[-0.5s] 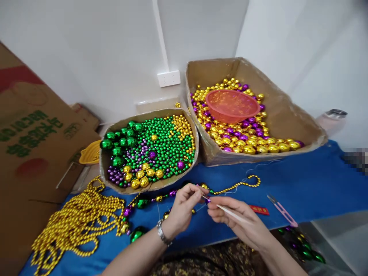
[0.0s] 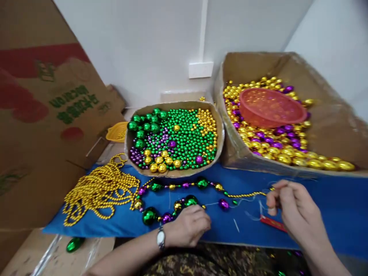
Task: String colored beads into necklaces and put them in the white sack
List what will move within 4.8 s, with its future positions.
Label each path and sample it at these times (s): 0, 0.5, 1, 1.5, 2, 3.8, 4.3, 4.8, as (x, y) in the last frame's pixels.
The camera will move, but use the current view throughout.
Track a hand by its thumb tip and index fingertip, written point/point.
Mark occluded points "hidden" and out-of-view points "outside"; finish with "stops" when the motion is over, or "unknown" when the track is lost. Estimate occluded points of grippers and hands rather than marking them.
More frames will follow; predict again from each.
long beading needle: (243, 187) (254, 174) (277, 184) (284, 198) (215, 191) hidden hidden (213, 180)
large gold bead: hidden hidden hidden hidden (197, 167) hidden hidden (221, 189)
left hand: (210, 230)/(215, 233) (225, 213)/(230, 203) (220, 232)/(212, 225) (184, 164)/(184, 162) (194, 165)/(193, 162) (171, 127)/(173, 125) (165, 139)/(168, 138) (192, 154)/(193, 152)
right hand: (284, 186)/(277, 190) (252, 193)/(244, 193) (262, 193)/(255, 191) (278, 210)/(261, 208) (234, 209)/(225, 204) unknown

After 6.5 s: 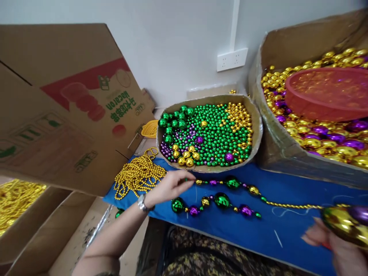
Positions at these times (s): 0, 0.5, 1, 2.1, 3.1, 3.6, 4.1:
green, gold and purple bead necklace: (213, 193) (210, 193) (209, 194) (213, 184) stops
long beading needle: hidden hidden hidden (250, 201) hidden hidden (241, 183)
large gold bead: hidden hidden outside (256, 206) hidden hidden hidden
small purple bead: hidden hidden outside (248, 197) hidden hidden hidden
large green bead: hidden hidden hidden hidden hidden (211, 147) (223, 159)
left hand: (193, 185)/(197, 182) (175, 211)/(182, 205) (164, 202)/(173, 202) (251, 192)/(251, 194) (174, 137)/(173, 134) (205, 140)/(211, 138) (228, 167)/(224, 148)

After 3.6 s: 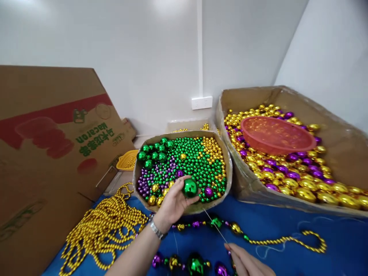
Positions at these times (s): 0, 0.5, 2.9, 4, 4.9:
long beading needle: hidden (222, 228) (245, 221) (242, 230) (264, 252)
large green bead: (190, 188) (203, 201) (253, 235) (250, 241) (270, 265)
small gold bead: hidden hidden (223, 176) (235, 207) (267, 256)
left hand: (184, 180)/(190, 176) (208, 211)/(203, 187) (219, 173)/(220, 171) (228, 201)/(225, 200) (257, 241)/(259, 244)

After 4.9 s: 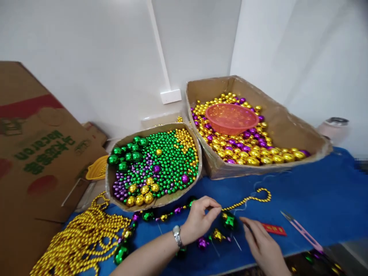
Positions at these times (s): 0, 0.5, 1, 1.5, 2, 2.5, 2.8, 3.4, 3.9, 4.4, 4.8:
green, gold and purple bead necklace: (173, 222) (173, 222) (173, 222) (182, 220) (182, 216) stops
long beading needle: (225, 213) (229, 201) (232, 191) (258, 194) (235, 211) (215, 208) (214, 210) (215, 211) (214, 212) (211, 201) (213, 200)
large green bead: (229, 222) (226, 223) (230, 225) (230, 226) (220, 227) stops
small gold bead: (224, 215) (228, 218) (231, 220) (234, 222) (232, 237) stops
large purple bead: (185, 179) (189, 182) (194, 187) (232, 245) (203, 196) (195, 188) (193, 189) (198, 195) (201, 198) (221, 212) (223, 209)
left hand: (220, 207)/(222, 209) (195, 188)/(199, 183) (201, 197)/(203, 182) (240, 266)/(238, 243) (207, 198)/(208, 192) (190, 182)/(194, 180) (190, 183)/(192, 181) (204, 198)/(194, 183) (208, 204)/(197, 185) (176, 162)/(179, 164) (195, 177)/(198, 176)
right hand: (244, 225)/(238, 217) (231, 221)/(223, 215) (236, 213)/(230, 213) (264, 204)/(254, 201) (247, 216)/(239, 213) (236, 226)/(227, 220) (235, 229)/(227, 222) (231, 230)/(223, 221) (230, 227)/(222, 220) (234, 226)/(226, 217) (236, 223)/(227, 215)

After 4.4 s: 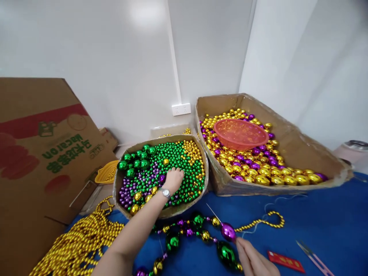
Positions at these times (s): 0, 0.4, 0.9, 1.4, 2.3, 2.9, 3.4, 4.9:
green, gold and purple bead necklace: (181, 230) (181, 230) (181, 230) (181, 230) (217, 223) (213, 223) (245, 224) (254, 231)
long beading needle: (217, 219) (220, 217) (222, 220) (231, 219) (266, 228) (332, 219) (346, 237) outside
large green bead: (227, 254) (227, 254) (227, 254) (227, 254) (227, 254) (227, 254) (237, 239) (241, 247)
large purple bead: (228, 231) (232, 227) (233, 229) (246, 230) (285, 248) (285, 248) (292, 232) (315, 255)
small green bead: hidden (204, 194) (208, 200) (232, 227) hidden hidden hidden hidden
left hand: (183, 174)/(186, 175) (202, 190)/(205, 190) (207, 198)/(203, 196) (220, 202)/(212, 199) (270, 235)/(270, 240) (261, 232)/(255, 239) (258, 212)/(256, 219) (260, 222)/(256, 229)
right hand: (243, 251)/(233, 240) (245, 248)/(235, 237) (245, 249)/(235, 237) (253, 255)/(245, 244) (268, 234)/(263, 230) (354, 210)/(353, 211) (360, 223)/(365, 220) (281, 208)/(281, 203)

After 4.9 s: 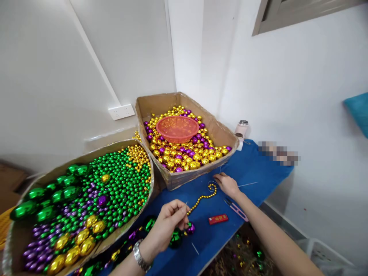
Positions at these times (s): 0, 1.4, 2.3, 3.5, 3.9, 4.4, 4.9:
green, gold and purple bead necklace: (158, 230) (162, 231) (153, 253) (143, 274) outside outside (142, 275)
large gold bead: hidden hidden (150, 256) (143, 266) (140, 265) (139, 269) (133, 274)
large green bead: (175, 238) (176, 241) (167, 252) (162, 270) (157, 272) (157, 271) (162, 271)
large purple bead: (190, 228) (193, 234) (165, 254) hidden outside outside hidden
left hand: (188, 207)/(189, 213) (189, 208)/(190, 215) (176, 196)/(178, 201) (192, 217)/(191, 220) (171, 217)/(171, 223) (171, 224)/(171, 229) (190, 249)/(191, 251)
right hand: (214, 181)/(214, 177) (225, 179)/(225, 175) (213, 176)/(215, 181) (182, 192)/(184, 193) (226, 157)/(225, 157) (180, 207)/(180, 211) (132, 204)/(137, 199)

